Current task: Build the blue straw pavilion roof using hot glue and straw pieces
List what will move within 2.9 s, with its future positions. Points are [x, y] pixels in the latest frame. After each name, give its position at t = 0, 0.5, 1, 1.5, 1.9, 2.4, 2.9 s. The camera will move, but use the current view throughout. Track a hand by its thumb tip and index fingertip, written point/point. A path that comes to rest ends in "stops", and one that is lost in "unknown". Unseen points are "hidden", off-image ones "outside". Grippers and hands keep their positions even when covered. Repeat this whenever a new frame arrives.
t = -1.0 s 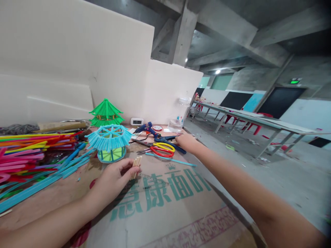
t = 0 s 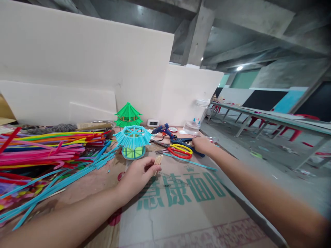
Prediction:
left hand: [160, 166]/[158, 172] [160, 166]/[158, 172] [160, 165]/[159, 172] [159, 166]/[159, 172] [159, 166]/[158, 172] [158, 162]/[159, 165] [157, 161]/[160, 158]
right hand: [191, 148]/[192, 144] [194, 148]/[194, 145] [192, 147]/[193, 143] [195, 148]/[197, 147] [194, 146]/[198, 145] [160, 154]/[160, 155] [156, 161]/[156, 159]

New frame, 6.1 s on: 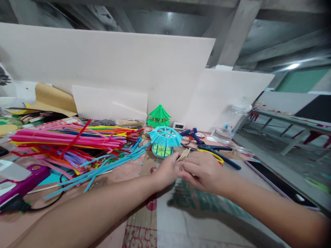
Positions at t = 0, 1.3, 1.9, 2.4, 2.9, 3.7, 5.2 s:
bundle of short wooden sticks: [184, 156] [185, 164] [186, 159] [187, 163] [187, 165] [186, 169] [187, 167]
right hand: [177, 171]/[184, 175] [186, 162]/[183, 165] [194, 155]/[189, 157] [188, 162]/[181, 160] [186, 164]/[182, 162] [179, 168]/[178, 171] [181, 170]/[177, 161]

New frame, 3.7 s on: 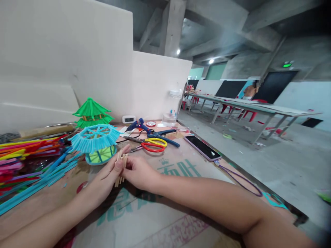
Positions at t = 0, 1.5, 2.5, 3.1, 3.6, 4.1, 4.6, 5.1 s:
bundle of short wooden sticks: [122, 169] [123, 166] [119, 164] [119, 165] [121, 162] [123, 161] [116, 164] [116, 165]
left hand: [124, 158]/[130, 146] [127, 163]/[129, 164] [124, 159]/[127, 157] [124, 159]/[126, 158] [121, 157]/[122, 157] [126, 163]/[128, 163] [125, 164]/[130, 160] [125, 164]/[130, 156]
right hand: [114, 171]/[114, 174] [117, 172]/[113, 163] [117, 166]/[111, 167] [117, 165]/[110, 167] [120, 161]/[114, 163] [119, 166]/[118, 176] [115, 173]/[116, 177] [118, 168]/[124, 179]

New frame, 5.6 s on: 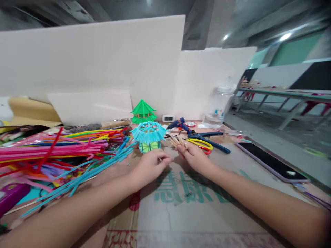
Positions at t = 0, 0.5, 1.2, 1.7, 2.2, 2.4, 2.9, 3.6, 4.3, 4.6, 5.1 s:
bundle of short wooden sticks: [178, 142] [176, 143] [184, 153] [172, 160] stops
single short wooden stick: hidden hidden hidden hidden [194, 170] [190, 158] [188, 153] [191, 149] [173, 173] [174, 170] [174, 168]
yellow sandpaper sheet with brown printed back: [114, 125] [117, 124] [160, 145] [157, 166] [152, 169] [159, 182] [167, 187] [163, 194] [170, 200] stops
left hand: [170, 158]/[170, 162] [119, 118]/[116, 119] [149, 160]/[158, 158] [154, 186]/[159, 188] [157, 187]/[162, 186] [168, 205]/[174, 202] [167, 230]/[172, 179] [158, 175]/[160, 164] [164, 198]/[170, 175] stops
right hand: [176, 146]/[179, 154] [177, 146]/[178, 154] [178, 154]/[181, 158] [183, 151]/[181, 148] [195, 188]/[197, 176] [190, 163]/[189, 162] [179, 155]/[175, 155] [191, 140]/[190, 149] [170, 178]/[171, 183] [170, 182]/[172, 189] [170, 180]/[171, 186]

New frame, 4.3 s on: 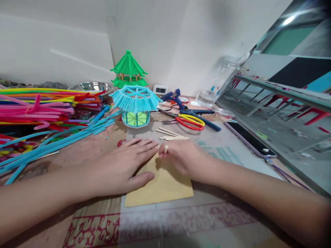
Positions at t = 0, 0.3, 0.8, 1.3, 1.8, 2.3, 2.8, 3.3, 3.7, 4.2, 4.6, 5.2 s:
single short wooden stick: [166, 149] [167, 146] [168, 144] [169, 144] [173, 139] [168, 141] [164, 144] [173, 140] [166, 163] [171, 155] [172, 161] [172, 146]
left hand: [153, 175]/[161, 151] [153, 175]/[161, 151] [153, 176]/[160, 150] [153, 176]/[159, 150] [154, 175]/[159, 147] [153, 155]/[159, 154] [155, 159]/[155, 154] [148, 171]/[154, 167] [153, 171]/[154, 162] [153, 173]/[155, 160] [152, 172]/[153, 161] [152, 169]/[152, 156]
right hand: [162, 154]/[163, 160] [162, 160]/[163, 166] [163, 157]/[162, 163] [165, 159]/[161, 164] [170, 135]/[169, 143] [170, 137]/[166, 141] [166, 141]/[165, 141] [174, 131]/[173, 140] [159, 167]/[161, 175] [164, 158]/[165, 164] [164, 163]/[164, 169] [165, 151]/[166, 157]

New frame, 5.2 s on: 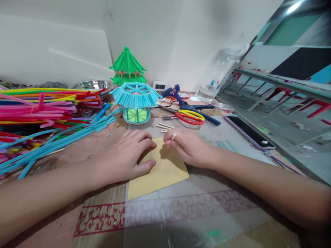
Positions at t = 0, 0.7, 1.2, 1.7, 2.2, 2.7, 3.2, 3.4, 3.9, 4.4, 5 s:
single short wooden stick: [173, 139] [172, 141] [168, 150] [171, 142] [170, 142] [170, 141] [170, 140] [169, 140] [169, 140] [170, 141] [171, 135]
blue straw pavilion: [136, 102] [136, 102] [136, 102] [136, 102] [157, 114] [153, 114] [133, 99] [134, 100] [139, 106] [138, 103] [137, 103]
left hand: [154, 162]/[154, 150] [152, 162]/[155, 150] [153, 163]/[155, 152] [127, 117]/[122, 113] [140, 131]/[141, 132] [140, 133]/[140, 132] [123, 115]/[126, 117] [124, 116]/[126, 120] [128, 121]/[125, 125] [138, 134]/[131, 142] [136, 128]/[127, 130]
right hand: [166, 144]/[167, 150] [168, 142]/[168, 151] [167, 148]/[167, 158] [167, 135]/[170, 147] [166, 137]/[170, 148] [166, 136]/[171, 147] [164, 135]/[169, 146] [163, 134]/[169, 146] [165, 134]/[169, 146] [165, 135]/[168, 146] [165, 129]/[170, 141]

